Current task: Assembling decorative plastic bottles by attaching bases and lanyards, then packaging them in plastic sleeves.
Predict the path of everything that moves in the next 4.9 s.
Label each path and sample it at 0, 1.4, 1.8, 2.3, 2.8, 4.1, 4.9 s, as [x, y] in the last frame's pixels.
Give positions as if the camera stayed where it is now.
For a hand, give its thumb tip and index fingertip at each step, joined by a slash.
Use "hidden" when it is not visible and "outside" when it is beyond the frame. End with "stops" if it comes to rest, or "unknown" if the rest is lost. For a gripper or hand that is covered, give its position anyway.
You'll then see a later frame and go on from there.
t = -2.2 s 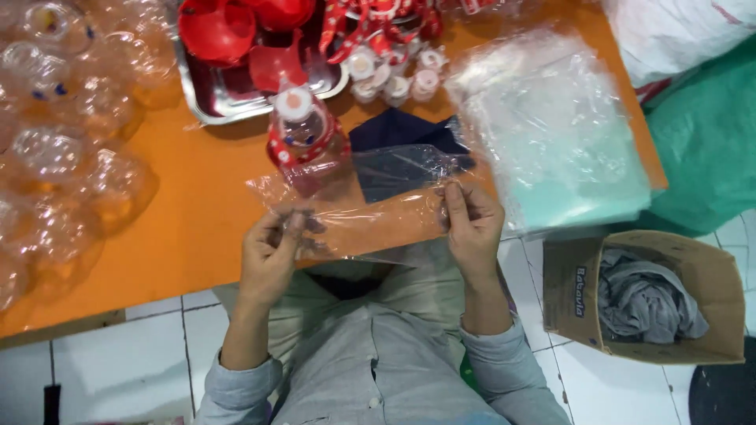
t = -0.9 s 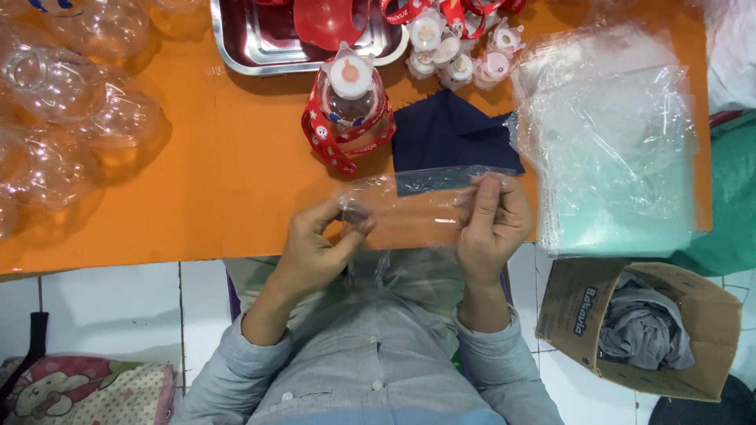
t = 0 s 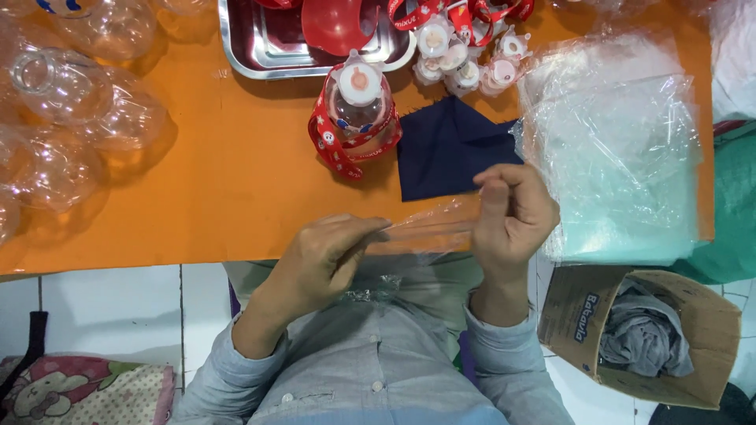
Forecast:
clear plastic sleeve: [419, 236] [198, 163] [244, 173] [247, 174] [239, 161] stops
left hand: [367, 236]/[388, 224] [216, 202]/[186, 166] [270, 195]/[235, 162] [286, 155]/[267, 110] [305, 198]/[294, 161] [318, 157]/[290, 74] [323, 168]/[322, 89]
right hand: [497, 172]/[476, 181] [260, 250]/[253, 194] [291, 250]/[309, 188] [276, 247]/[281, 188] [332, 170]/[422, 92] [368, 151]/[382, 87] [366, 160]/[374, 79]

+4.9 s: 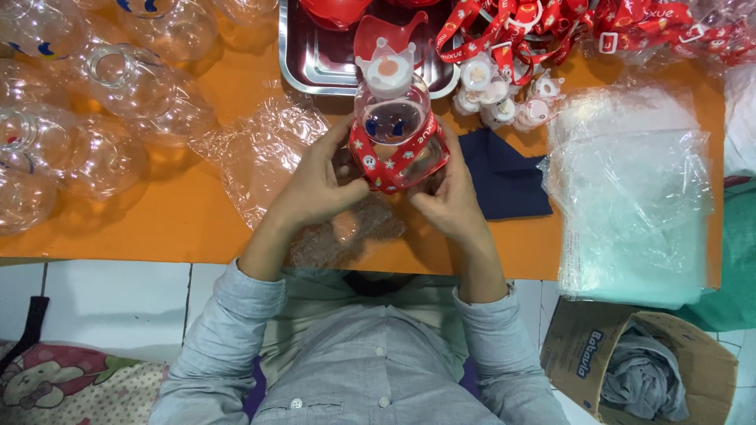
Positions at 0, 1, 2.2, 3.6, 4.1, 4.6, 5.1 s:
clear plastic sleeve: [287, 171] [287, 171] [314, 182] [337, 174] [339, 172] [342, 171] [346, 174]
clear bottle with red base, lanyard and white crown cap: [395, 130] [418, 208] [464, 236] [459, 276] [411, 267] [414, 293] [409, 279]
left hand: [369, 188]/[377, 114] [384, 235]/[403, 165] [346, 273]/[355, 223] [378, 232]/[380, 230] [367, 229]/[373, 228] [355, 219]/[362, 217] [372, 228]/[375, 229]
right hand: [409, 184]/[428, 110] [463, 179]/[416, 174] [438, 263]/[418, 242] [449, 273]/[429, 203] [422, 292]/[424, 189] [433, 314]/[419, 190] [428, 293]/[409, 204]

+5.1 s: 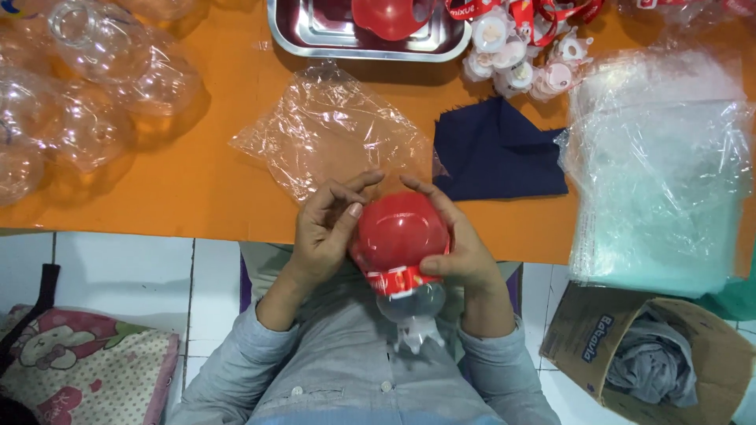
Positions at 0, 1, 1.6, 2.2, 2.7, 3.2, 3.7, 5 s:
clear plastic sleeve: [337, 144] [320, 136] [305, 123] [322, 120] [334, 125] [329, 121] [328, 120] [345, 131]
clear bottle with red base, lanyard and white crown cap: [402, 260] [392, 220] [392, 210] [396, 204] [381, 194] [367, 188] [363, 181] [367, 204]
left hand: [362, 204]/[366, 206] [349, 190]/[357, 190] [374, 212]/[374, 209] [398, 242]/[380, 227] [398, 218]/[357, 156] [386, 209]/[334, 135] [371, 183]/[328, 121] [379, 184]/[361, 140]
right hand: [421, 276]/[406, 178] [390, 238]/[430, 151] [377, 230]/[399, 145] [386, 218]/[415, 155] [383, 204]/[417, 159] [417, 184]/[422, 158] [416, 170]/[412, 160] [409, 180]/[409, 167]

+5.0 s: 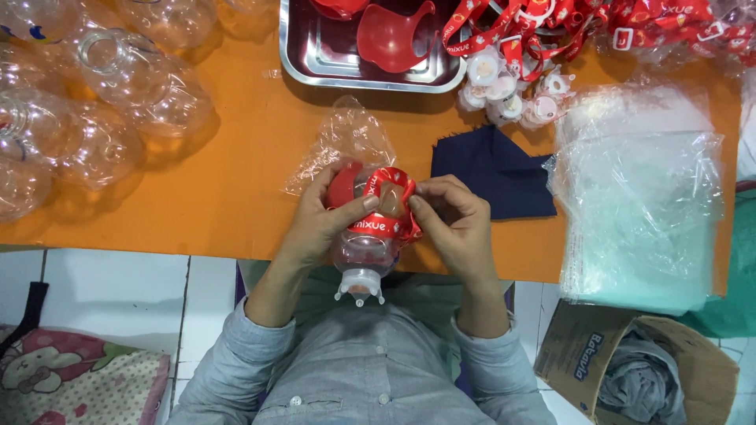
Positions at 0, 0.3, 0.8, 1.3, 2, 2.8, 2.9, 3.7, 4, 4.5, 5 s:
clear plastic sleeve: [351, 153] [352, 149] [348, 148] [349, 152] [359, 138] [380, 131] [382, 129] [378, 132] [390, 130] [397, 124] [393, 131]
clear bottle with red base, lanyard and white crown cap: [370, 222] [367, 219] [365, 223] [365, 229] [368, 222] [370, 223] [373, 225] [390, 216] [396, 217] [407, 219] [403, 212]
left hand: [383, 203]/[364, 162] [381, 210]/[354, 158] [379, 224]/[351, 160] [389, 239]/[353, 158] [397, 235]/[358, 159] [351, 225]/[329, 156] [363, 234]/[332, 160] [348, 216]/[347, 203] [350, 220]/[350, 216] [349, 212]/[335, 196] [356, 240]/[353, 234]
right hand: [410, 199]/[409, 188] [409, 196]/[416, 196] [431, 182]/[419, 182] [400, 199]/[396, 191] [400, 218]/[411, 180] [402, 232]/[394, 181] [404, 219]/[394, 168] [417, 205]/[402, 182] [423, 207]/[407, 187] [444, 206]/[418, 193] [444, 206]/[416, 192]

